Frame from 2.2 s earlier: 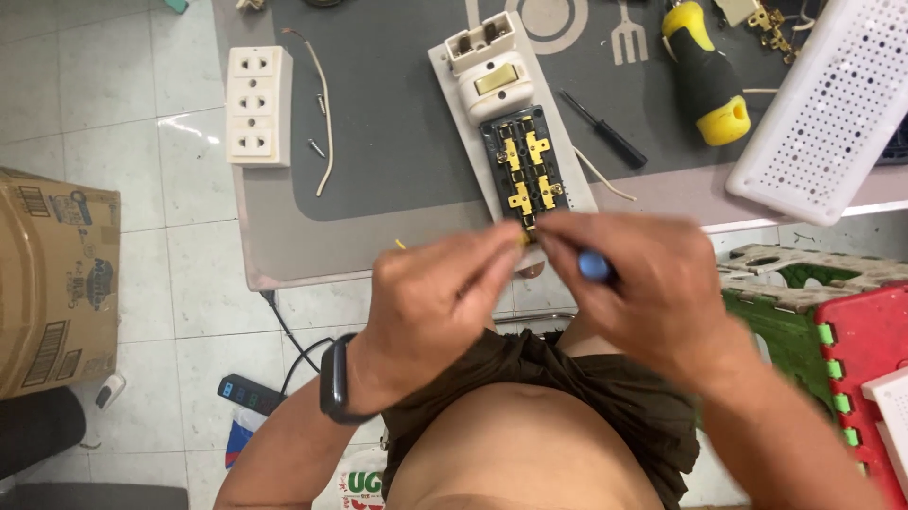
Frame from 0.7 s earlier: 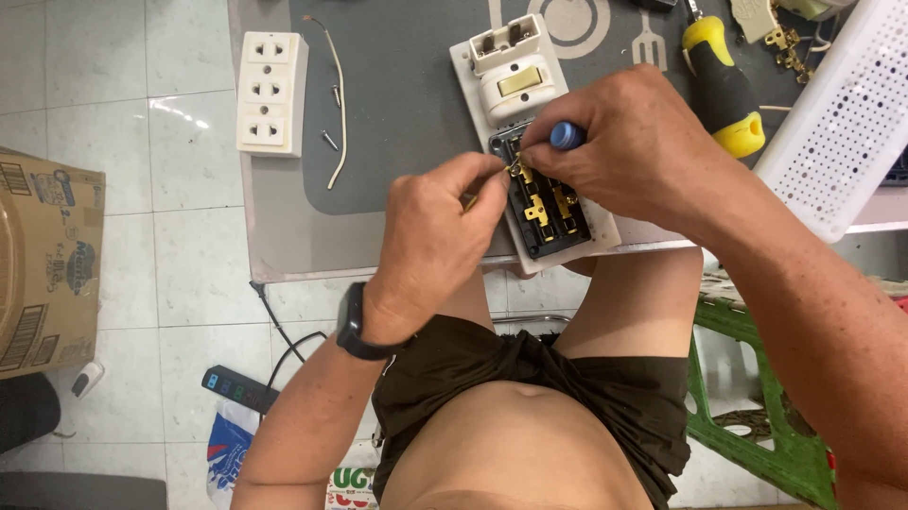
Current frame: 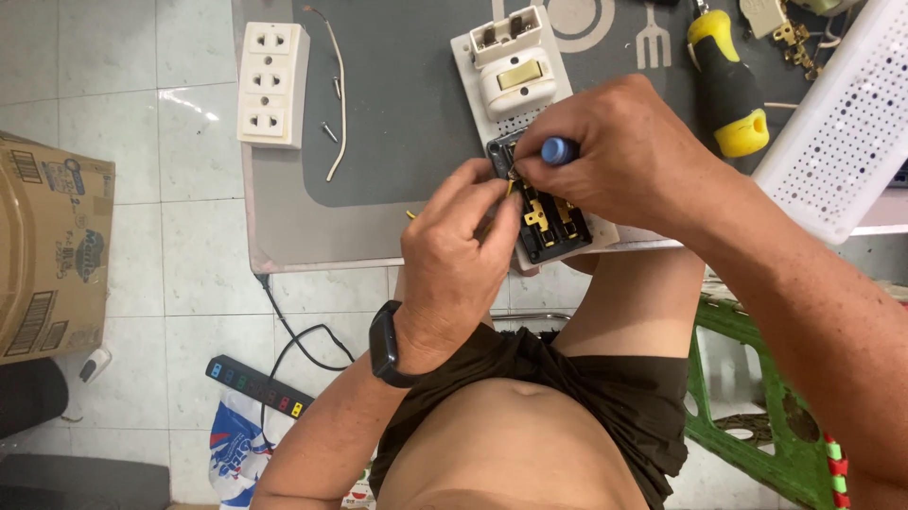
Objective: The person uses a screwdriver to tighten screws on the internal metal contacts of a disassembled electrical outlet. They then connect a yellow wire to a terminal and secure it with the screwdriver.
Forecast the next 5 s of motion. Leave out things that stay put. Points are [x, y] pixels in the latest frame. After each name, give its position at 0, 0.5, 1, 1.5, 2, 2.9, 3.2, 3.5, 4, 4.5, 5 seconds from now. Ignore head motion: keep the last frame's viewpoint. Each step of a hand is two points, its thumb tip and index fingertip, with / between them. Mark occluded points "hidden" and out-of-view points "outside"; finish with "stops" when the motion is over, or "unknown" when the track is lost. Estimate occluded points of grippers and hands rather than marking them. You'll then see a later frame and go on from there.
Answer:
black outlet base with brass contacts: [541, 200] [541, 204] [533, 201] [544, 173] stops
black screwdriver with blue cap: [558, 152] [573, 167] [578, 212] [602, 228] [637, 101] [559, 84] [557, 73] [562, 82] [563, 79] [563, 75] [592, 98]
short yellow wire: [475, 221] [429, 214] [425, 213] [433, 158] [420, 157] [421, 160] [412, 149] [402, 120] [404, 104] [402, 96] [402, 97]
left hand: [507, 195]/[510, 189] [507, 194]/[508, 193] [510, 193]/[512, 197] [517, 169]/[514, 161] [503, 153]/[508, 153] [501, 158]/[511, 137] [517, 158]/[514, 146] [522, 149]/[510, 149] [493, 150]/[507, 151] [490, 148]/[511, 145] [496, 146]/[511, 143]
right hand: [524, 159]/[523, 167] [546, 173]/[547, 190] [538, 196]/[530, 203] [553, 237]/[566, 168] outside/[702, 64] [506, 13]/[554, 26] [510, 53]/[531, 24] [536, 62]/[531, 59] [554, 66]/[493, 19] [587, 74]/[499, 4] [602, 97]/[530, 1]

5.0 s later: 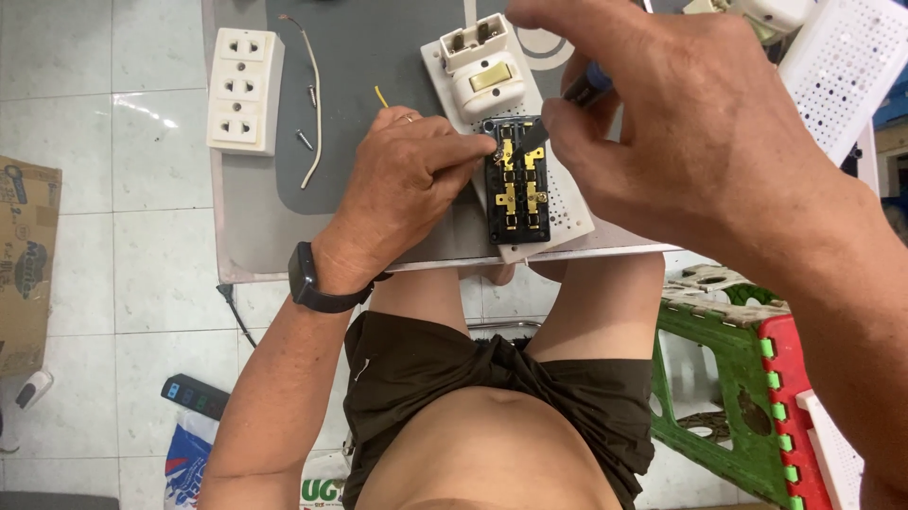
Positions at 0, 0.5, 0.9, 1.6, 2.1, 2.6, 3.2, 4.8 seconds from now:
black screwdriver with blue cap: [570, 102] [558, 97] [573, 101] [599, 103] [588, 103] [574, 100] [576, 81] hidden
short yellow wire: [383, 101] [391, 115] [392, 132] [400, 133] [408, 133] [401, 135] [401, 139] [379, 186]
left hand: [475, 150]/[489, 148] [478, 161]/[488, 151] [489, 158]/[486, 162] [487, 158]/[493, 155] [487, 159]/[497, 163] [484, 159]/[487, 178] [488, 161]/[497, 157] [467, 167]/[476, 198]
right hand: [579, 102]/[513, 10] [551, 85]/[549, 64] [569, 95]/[582, 84] [589, 97]/[595, 54] [566, 105]/[567, 55] [560, 102]/[535, 53] [572, 62]/[568, 23] [597, 73]/[617, 105]

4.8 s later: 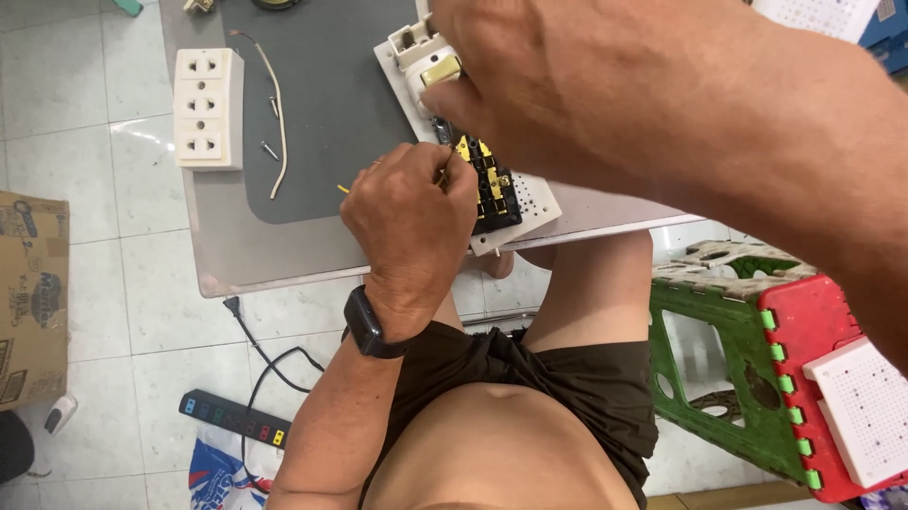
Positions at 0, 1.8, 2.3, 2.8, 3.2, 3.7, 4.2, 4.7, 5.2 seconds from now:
black outlet base with brass contacts: [482, 177] [457, 178] [465, 175] [472, 159] [469, 159] stops
black screwdriver with blue cap: hidden hidden [455, 74] [469, 61] [454, 73] [782, 279] [746, 340] [699, 340] [635, 227]
short yellow wire: [346, 190] [359, 184] [365, 178] [369, 178] [367, 179] [405, 191] stops
short white wire: [279, 111] [279, 111] [279, 111] [279, 111] [279, 111] [279, 111] [279, 111] [283, 63] [262, 56]
left hand: [433, 163]/[443, 193] [481, 182]/[444, 153] [473, 176]/[439, 151] [481, 180]/[433, 148] [473, 179]/[422, 156] [281, 89]/[258, 65] [275, 61]/[247, 78] [266, 93]/[265, 101] [299, 2]/[319, 34]
right hand: [537, 55]/[561, 86] [497, 79]/[537, 96] [444, 61]/[514, 86] [448, 71]/[529, 67] [433, 68]/[515, 68] [815, 267]/[778, 275] [775, 329]/[726, 309] [635, 334]/[637, 312] [577, 201]/[558, 189]

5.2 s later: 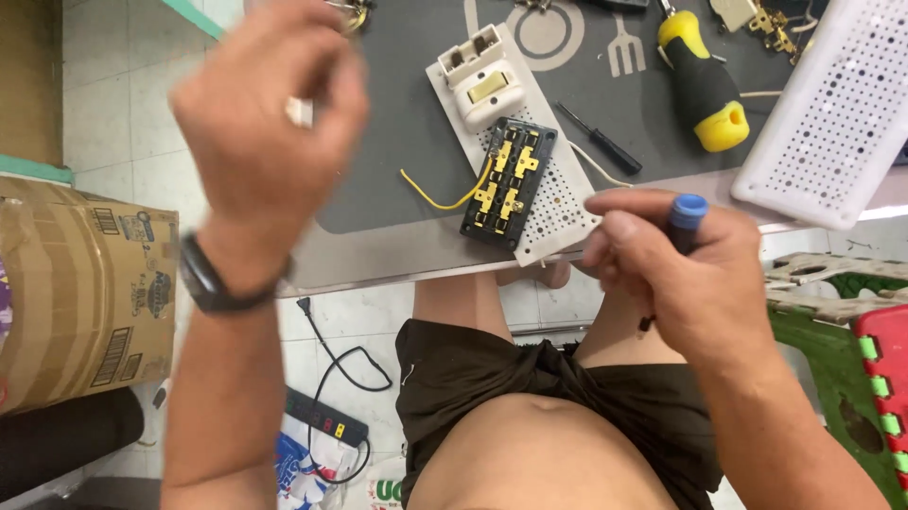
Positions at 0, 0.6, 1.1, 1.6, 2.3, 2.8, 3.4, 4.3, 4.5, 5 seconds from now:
black outlet base with brass contacts: [508, 183] [508, 183] [508, 183] [508, 183] [514, 185] [514, 187] [515, 203] [518, 190] [521, 189] [523, 184]
black screwdriver with blue cap: [675, 248] [676, 229] [669, 216] [585, 223] [585, 217] [584, 201] [582, 287] [581, 260] [589, 259] [613, 226]
short yellow wire: [448, 205] [448, 205] [448, 205] [448, 205] [448, 205] hidden hidden [488, 222] stops
short white wire: [299, 111] [564, 196] [555, 224] [537, 222] [547, 211] [545, 203] [562, 331] [561, 321] [566, 317] [614, 289]
left hand: [339, 54]/[357, 78] [541, 239]/[510, 180] [522, 232]/[520, 255] [498, 221]/[482, 260] [495, 209]/[487, 219] [489, 194]/[488, 212] [532, 222]/[503, 219] [515, 242]/[537, 196] [509, 249]/[537, 194] [548, 228]/[542, 192]
right hand: [612, 220]/[593, 207] [586, 209]/[572, 189] [583, 234]/[582, 227] [581, 228]/[596, 247] [592, 226]/[597, 245] [576, 205]/[597, 227] [552, 262]/[565, 292] [550, 249]/[593, 286] [551, 245]/[588, 290] [579, 215]/[609, 259]

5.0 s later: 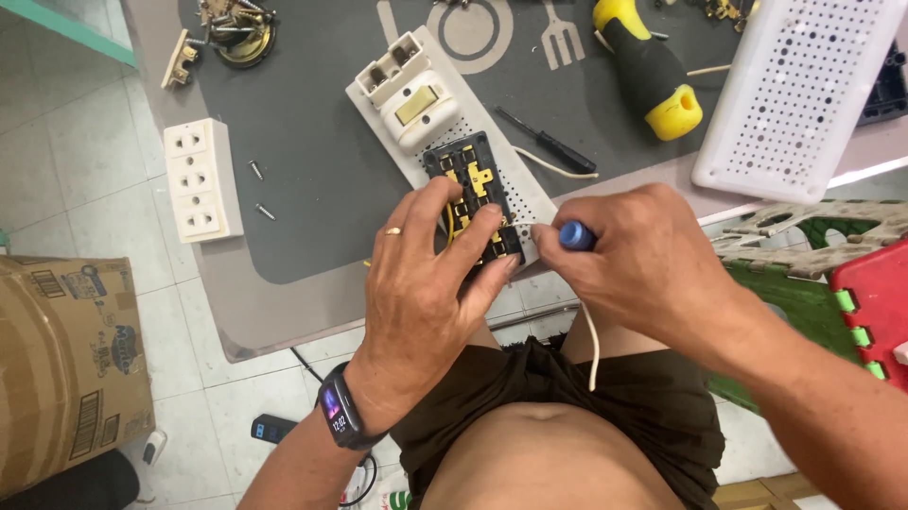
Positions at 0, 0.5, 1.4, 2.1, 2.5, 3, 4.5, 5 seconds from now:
black outlet base with brass contacts: [474, 201] [438, 180] [367, 203] [388, 204] [385, 197] [377, 202] [371, 233] [374, 222]
black screwdriver with blue cap: [576, 237] [531, 213] [517, 216] [520, 238] [525, 239] [623, 146] hidden [417, 223]
short yellow wire: [444, 234] [389, 245] [335, 205] [357, 199] [357, 193] [355, 188] [350, 205] [353, 188]
short white wire: [586, 312] [496, 203] [474, 206] [493, 221] [494, 216] [510, 203] hidden [509, 216]
left hand: [507, 250]/[493, 215] [475, 250]/[470, 217] [438, 232]/[427, 228] [442, 226]/[428, 221] [442, 221]/[439, 228] [437, 220]/[439, 224] [436, 218]/[431, 213] [429, 226]/[436, 213]
right hand: [538, 229]/[577, 273] [546, 200]/[546, 204] [467, 209]/[523, 205] [481, 219]/[525, 229] [482, 218]/[524, 225] [557, 144]/[536, 120] [417, 192]/[344, 201] [388, 225]/[336, 191]

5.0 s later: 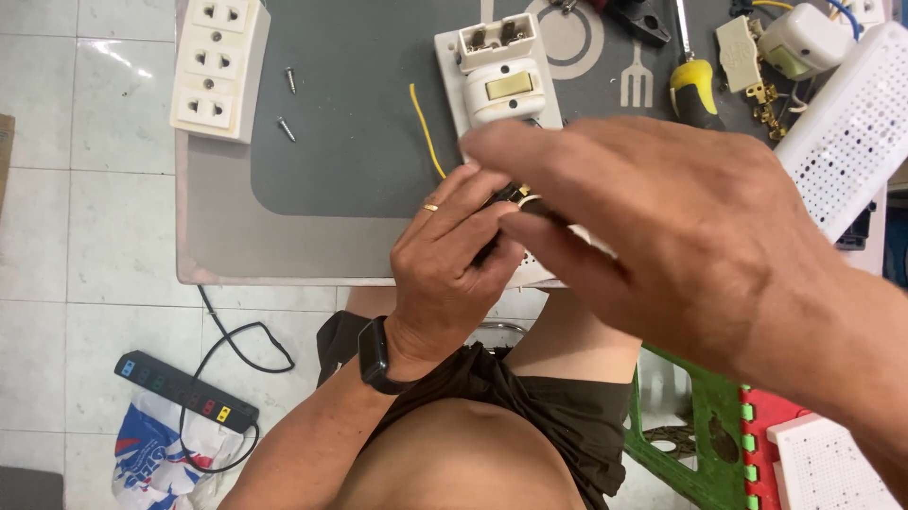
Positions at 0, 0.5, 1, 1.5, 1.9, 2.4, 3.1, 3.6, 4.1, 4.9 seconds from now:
black screwdriver with blue cap: [556, 215] [627, 178] [618, 184] [619, 194] [612, 187] [617, 204] [579, 193] [585, 204] [582, 207] [574, 210]
short yellow wire: [433, 150] [435, 149] [431, 149] [428, 151] [427, 153] [423, 154] [413, 156] stops
short white wire: [582, 234] [587, 207] [548, 196] [542, 195] [546, 195] [550, 194] [533, 197] [538, 198] stops
left hand: [492, 216]/[510, 207] [516, 211]/[494, 190] [515, 214]/[496, 196] [513, 213]/[496, 205] [518, 216]/[499, 207] [510, 212]/[504, 207] [515, 214]/[503, 213] [510, 215]/[501, 215] [514, 215]/[502, 219] [505, 210]/[499, 227]
right hand: [515, 206]/[485, 153] [610, 152]/[647, 104] [608, 164]/[610, 145] [612, 169]/[622, 161] [598, 174]/[594, 173] [604, 183]/[608, 169] [549, 195]/[587, 164] [535, 209]/[654, 196] [550, 214]/[678, 201] [535, 210]/[623, 196]

